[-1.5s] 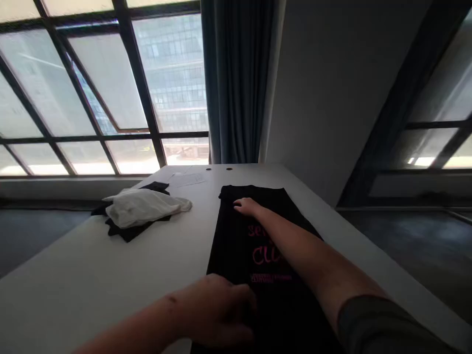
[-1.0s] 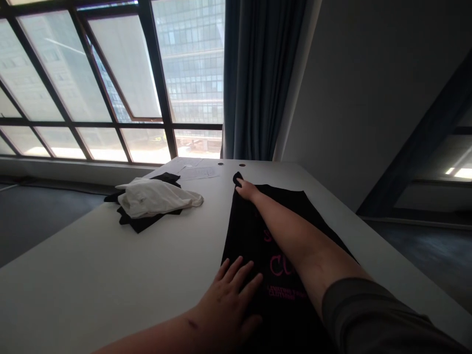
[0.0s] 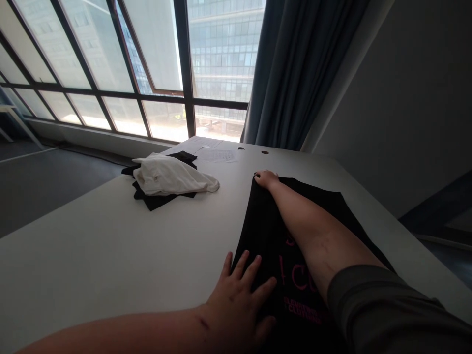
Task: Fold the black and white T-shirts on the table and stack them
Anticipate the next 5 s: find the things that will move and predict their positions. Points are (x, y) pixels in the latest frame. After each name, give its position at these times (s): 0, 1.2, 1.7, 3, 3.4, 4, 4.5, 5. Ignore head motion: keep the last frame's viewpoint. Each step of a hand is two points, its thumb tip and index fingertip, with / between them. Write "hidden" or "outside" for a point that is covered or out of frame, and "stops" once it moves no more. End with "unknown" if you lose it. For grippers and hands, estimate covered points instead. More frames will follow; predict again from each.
black T-shirt with pink lettering: (289, 258) (287, 258) (292, 257) (316, 284) (320, 288) (311, 276) (309, 270) (312, 276)
left hand: (279, 327)/(278, 280) (276, 338)/(283, 296) (278, 349)/(293, 325) (260, 283)/(263, 286) (258, 278)/(262, 253) (280, 259)/(274, 232) (311, 304)/(325, 294) outside
right hand: (254, 178)/(254, 176) (254, 175)/(256, 171) (252, 183)/(254, 177) outside/(249, 320) outside (366, 266)/(349, 254) (389, 247)/(363, 238) (413, 241)/(368, 238)

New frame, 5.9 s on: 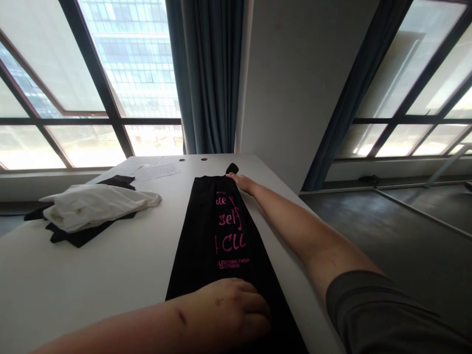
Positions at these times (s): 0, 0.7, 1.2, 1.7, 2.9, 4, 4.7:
black T-shirt with pink lettering: (220, 241) (217, 235) (217, 233) (217, 235) (217, 237) (216, 240) (217, 253)
left hand: (265, 336)/(266, 338) (224, 310)/(230, 279) (228, 313)/(234, 295) (257, 333)/(257, 319) (236, 345)/(231, 340) outside outside/(215, 349)
right hand: (228, 171)/(224, 177) (209, 192)/(213, 187) (213, 191)/(213, 184) (235, 176)/(233, 169) unknown

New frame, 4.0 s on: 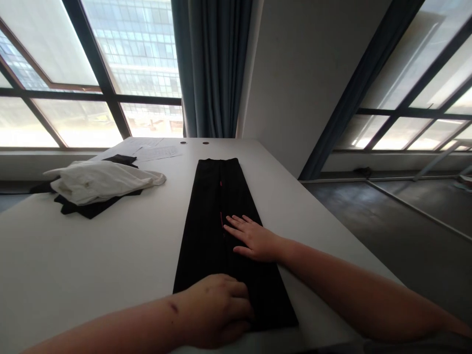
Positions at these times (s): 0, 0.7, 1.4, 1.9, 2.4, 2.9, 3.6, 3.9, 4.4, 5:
black T-shirt with pink lettering: (223, 214) (226, 224) (227, 229) (226, 227) (227, 234) (226, 222) (225, 215) stops
left hand: (246, 331)/(250, 323) (202, 316)/(225, 299) (166, 295)/(195, 270) (171, 304)/(200, 276) (151, 325)/(200, 311) (182, 245)/(175, 246) (188, 236)/(195, 227) (215, 257)/(221, 233) (220, 235)/(216, 226) (198, 189)/(202, 188)
right hand: (233, 251)/(221, 226) (259, 326)/(236, 293) (287, 279)/(263, 265) (280, 282)/(260, 258) (294, 323)/(261, 312) (258, 233)/(257, 230) (257, 226)/(255, 219) (240, 236)/(238, 220) (230, 231)/(230, 224) (232, 195)/(231, 190)

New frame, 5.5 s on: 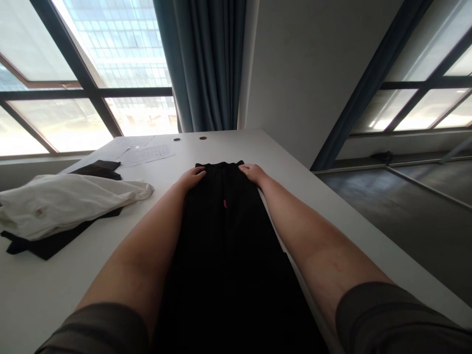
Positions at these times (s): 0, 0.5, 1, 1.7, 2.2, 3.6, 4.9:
black T-shirt with pink lettering: (229, 246) (227, 245) (232, 262) (230, 260) (232, 267) (234, 271) (237, 229)
left hand: (205, 173)/(205, 168) (195, 172)/(195, 166) (182, 212)/(196, 212) (204, 211)/(203, 193) (209, 277)/(217, 266) (143, 306)/(160, 291) (216, 219)/(214, 213)
right hand: (240, 168)/(238, 169) (252, 168)/(249, 157) (268, 202)/(252, 206) (253, 208)/(249, 187) (257, 266)/(255, 259) (336, 276)/(318, 284) (265, 203)/(260, 191)

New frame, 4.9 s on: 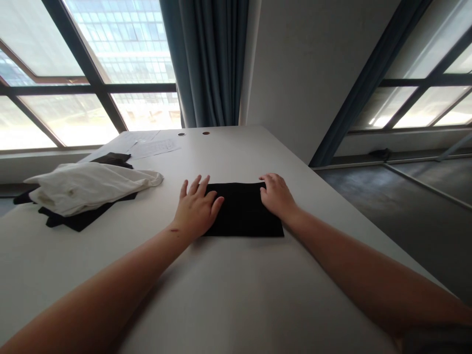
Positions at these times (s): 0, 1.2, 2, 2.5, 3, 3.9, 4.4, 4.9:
black T-shirt with pink lettering: (237, 209) (237, 213) (243, 206) (255, 184) (266, 170) (281, 150) (285, 151) (286, 153)
left hand: (220, 199)/(218, 196) (204, 190)/(201, 196) (233, 202)/(230, 188) (205, 190)/(207, 185) (211, 196)/(209, 187) (211, 197)/(211, 188) (226, 209)/(225, 195) (220, 204)/(221, 191)
right hand: (262, 189)/(258, 180) (255, 190)/(255, 187) (258, 200)/(252, 188) (269, 175)/(265, 168) unknown

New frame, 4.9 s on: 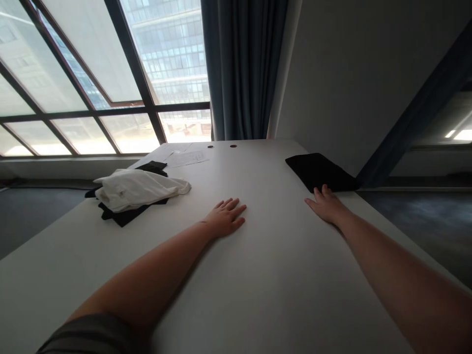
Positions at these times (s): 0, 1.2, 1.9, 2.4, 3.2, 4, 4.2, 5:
white T-shirt: (136, 189) (164, 194) (237, 219) (238, 227) (262, 244) (265, 228) (264, 218) (260, 220)
left hand: (243, 219)/(244, 206) (206, 194)/(207, 192) (234, 208)/(235, 197) (224, 203)/(220, 203) (224, 205)/(223, 199) (179, 187)/(176, 188) (164, 181)/(161, 185) (226, 208)/(227, 206)
right hand: (304, 198)/(313, 188) (291, 207)/(283, 206) (268, 223)/(259, 218) (255, 235)/(260, 239) (257, 233)/(259, 229) (294, 221)/(318, 224) (312, 220)/(332, 219) (294, 214)/(293, 207)

